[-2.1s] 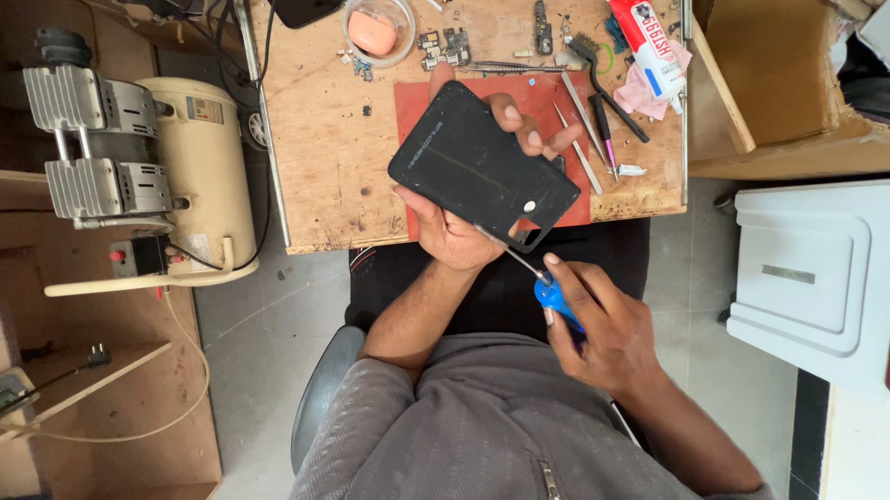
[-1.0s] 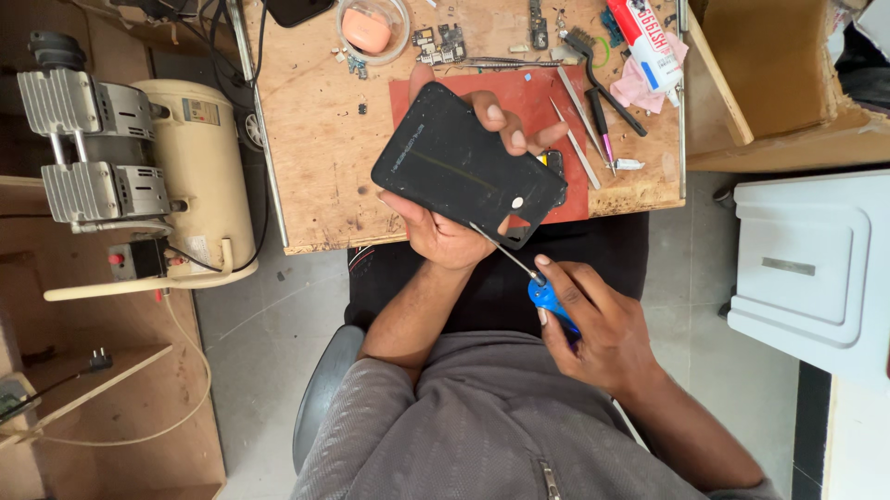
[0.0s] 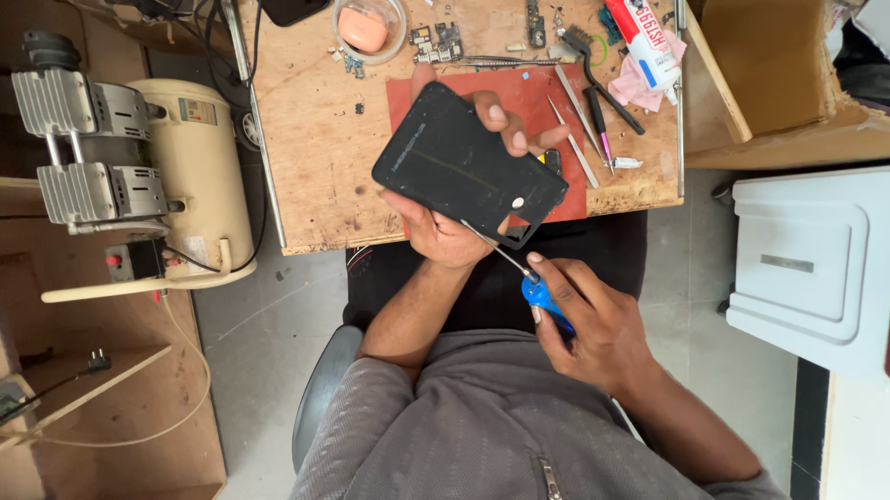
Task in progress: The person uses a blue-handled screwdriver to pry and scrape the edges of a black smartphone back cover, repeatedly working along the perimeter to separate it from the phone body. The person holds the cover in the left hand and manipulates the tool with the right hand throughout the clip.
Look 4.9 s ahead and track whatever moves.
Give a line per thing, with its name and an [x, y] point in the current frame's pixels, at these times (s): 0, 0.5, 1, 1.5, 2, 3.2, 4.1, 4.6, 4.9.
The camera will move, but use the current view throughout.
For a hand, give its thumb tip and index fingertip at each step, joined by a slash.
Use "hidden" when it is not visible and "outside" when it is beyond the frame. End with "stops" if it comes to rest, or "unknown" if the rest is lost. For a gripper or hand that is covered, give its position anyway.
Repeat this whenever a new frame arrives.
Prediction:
black smartphone back cover: [470, 165] [463, 169] [458, 179] [435, 203] [431, 211] [417, 228] [404, 233] [606, 260] [638, 212]
blue-handled screwdriver: [533, 282] [533, 287] [525, 293] [528, 298] [528, 299] [536, 299] [535, 299] [664, 305] [663, 265]
left hand: [375, 205]/[425, 83] [379, 224]/[424, 93] [379, 244]/[402, 100] [379, 277]/[362, 145] [393, 287]/[354, 167] [380, 313]/[312, 200] [371, 322]/[289, 210] [496, 258]/[617, 190] [436, 82]/[444, 80]
right hand: [541, 308]/[535, 255] [542, 313]/[536, 261] [535, 316]/[530, 265] [534, 325]/[531, 271] [535, 328]/[529, 274] [540, 327]/[537, 274] [540, 328]/[536, 277] [675, 270]/[640, 243] [614, 266]/[637, 248]

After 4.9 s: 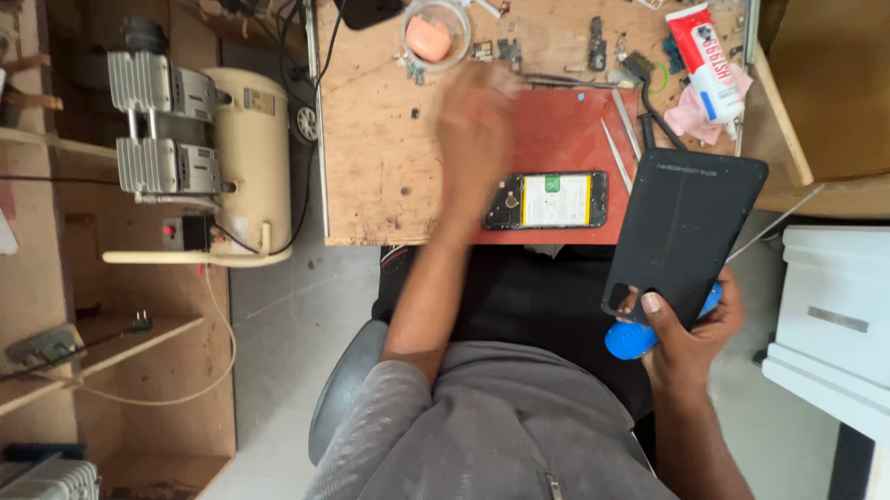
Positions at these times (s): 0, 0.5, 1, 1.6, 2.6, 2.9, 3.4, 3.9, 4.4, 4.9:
black smartphone back cover: [681, 237] [670, 240] [653, 240] [652, 243] [642, 242] stops
blue-handled screwdriver: [702, 294] [694, 289] [685, 291] [684, 291] [670, 291] stops
left hand: [494, 92]/[502, 91] outside/[332, 24] [384, 13]/[337, 18] [374, 2]/outside [371, 18]/[344, 11] [368, 17]/outside [368, 19]/outside outside outside [445, 74]/[439, 90]
right hand: [650, 290]/[676, 275] [647, 285]/[671, 263] [637, 286]/[659, 261] [636, 289]/[659, 264] [627, 290]/[653, 264] [627, 291]/[654, 265] [628, 290]/[652, 263] [624, 292]/[646, 267] [623, 295]/[643, 268] [628, 288]/[647, 263]

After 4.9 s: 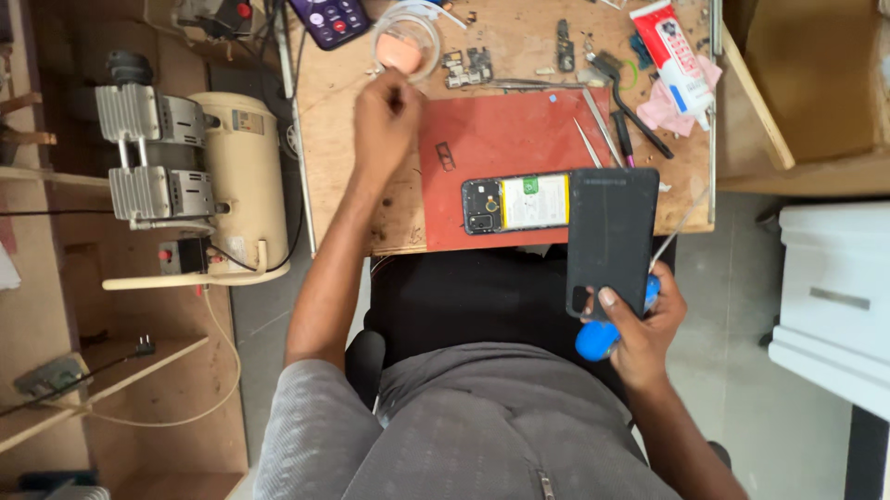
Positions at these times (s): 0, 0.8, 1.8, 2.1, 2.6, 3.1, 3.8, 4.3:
black smartphone back cover: [612, 244] [584, 161] [563, 183] [560, 189] [563, 191] [571, 190] [576, 193] [577, 195]
blue-handled screwdriver: [645, 290] [688, 225] [571, 250] [569, 249] [569, 249] [571, 246] [596, 235] [587, 240]
left hand: [413, 86]/[408, 103] [579, 121]/[614, 71] [492, 136]/[592, 109] [489, 142]/[595, 107] [489, 146]/[591, 110] [491, 155]/[588, 107] [497, 164]/[588, 113] [497, 168]/[590, 114]
right hand: [603, 287]/[621, 260] [677, 241]/[730, 180] [571, 274]/[569, 220] [568, 273]/[567, 221] [568, 274]/[567, 219] [574, 269]/[573, 214] [595, 258]/[605, 200] [587, 261]/[595, 205]

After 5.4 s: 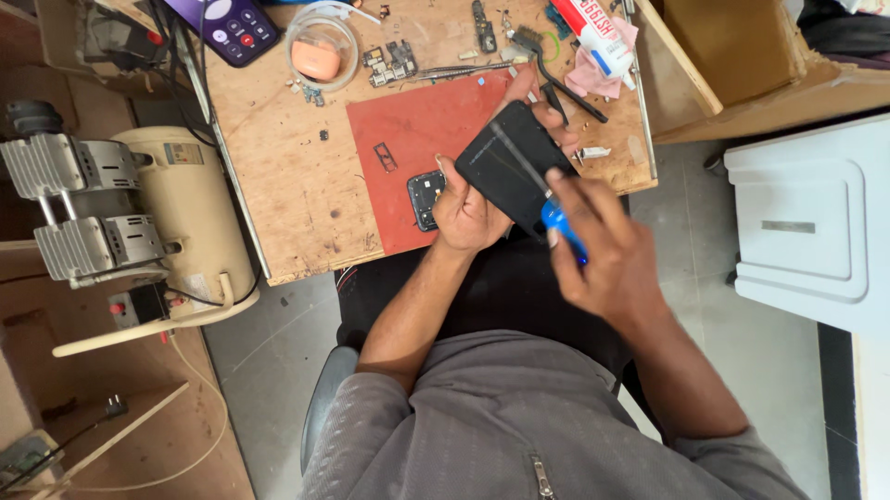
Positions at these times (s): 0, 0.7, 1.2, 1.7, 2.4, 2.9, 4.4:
black smartphone back cover: [519, 172] [519, 172] [520, 171] [522, 174] [529, 175] [530, 175] [517, 205]
blue-handled screwdriver: [553, 208] [554, 207] [555, 207] [551, 212] [540, 226] [530, 233] [584, 248]
left hand: [436, 161]/[524, 88] [435, 162]/[524, 87] [434, 161]/[524, 91] [434, 163]/[526, 91] [435, 160]/[529, 92] [438, 159]/[531, 90] [405, 225]/[493, 119]
right hand: [558, 232]/[554, 173] [560, 230]/[555, 173] [559, 231]/[554, 172] [558, 236]/[553, 178] [546, 246]/[537, 193] [538, 255]/[526, 201] [591, 279]/[600, 230]

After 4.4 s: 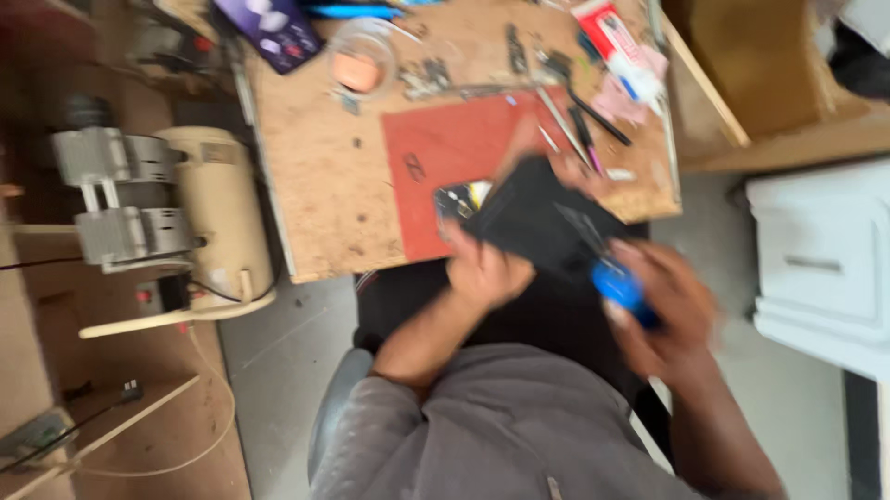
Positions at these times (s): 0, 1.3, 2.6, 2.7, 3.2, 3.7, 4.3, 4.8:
black smartphone back cover: [549, 222] [495, 145] [445, 167] [444, 169] [420, 218] [412, 261] [408, 268] [407, 267]
blue-handled screwdriver: [609, 272] [579, 270] [523, 306] [523, 306] [525, 332] [531, 318] [531, 304] [515, 317]
left hand: [445, 230]/[534, 144] [430, 173]/[534, 136] [397, 231]/[459, 120] [397, 237]/[459, 119] [387, 204]/[441, 202] [338, 267]/[422, 241] [345, 273]/[420, 251] [350, 264]/[416, 250]
right hand: [614, 303]/[626, 256] [573, 285]/[581, 237] [525, 332]/[524, 284] [527, 333]/[524, 287] [532, 360]/[526, 310] [532, 343]/[531, 296] [530, 331]/[532, 286] [518, 344]/[516, 297]

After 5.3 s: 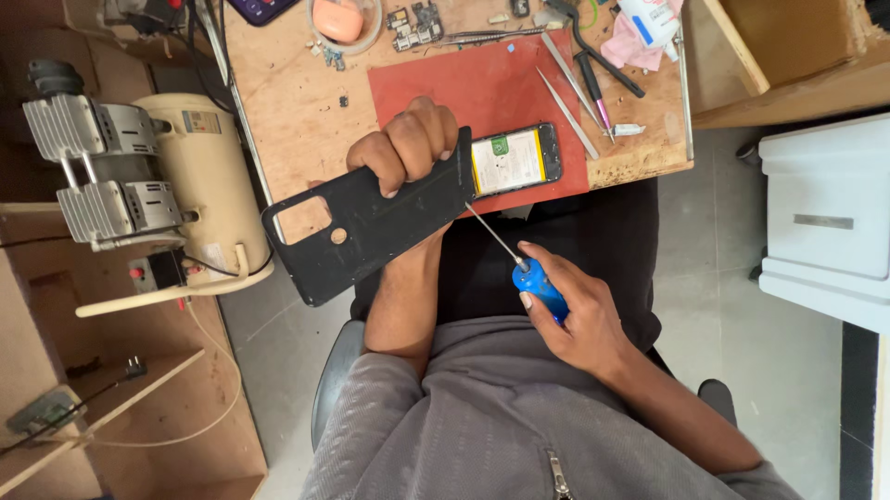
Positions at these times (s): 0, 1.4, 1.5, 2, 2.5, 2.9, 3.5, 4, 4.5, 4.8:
black smartphone back cover: [370, 219] [370, 224] [371, 224] [374, 227] [376, 227] [376, 226] [371, 222] [372, 224] [365, 213] [388, 218]
blue-handled screwdriver: [526, 269] [523, 278] [523, 278] [524, 276] [525, 276] [521, 283] [526, 277] [527, 277] [524, 280] [516, 294]
left hand: [327, 180]/[389, 194] [385, 177]/[392, 198] [385, 177]/[392, 198] [385, 183]/[392, 203] [393, 182]/[393, 201] [395, 186]/[395, 204] [387, 178]/[391, 198] [385, 179]/[392, 199] [373, 166]/[389, 190] [327, 190]/[407, 195]
right hand: [528, 298]/[527, 247] [526, 308]/[523, 255] [525, 308]/[522, 255] [524, 305]/[524, 253] [524, 306]/[523, 254] [523, 311]/[520, 257] [527, 305]/[526, 253] [528, 306]/[527, 253] [527, 310]/[523, 258] [518, 323]/[515, 271]

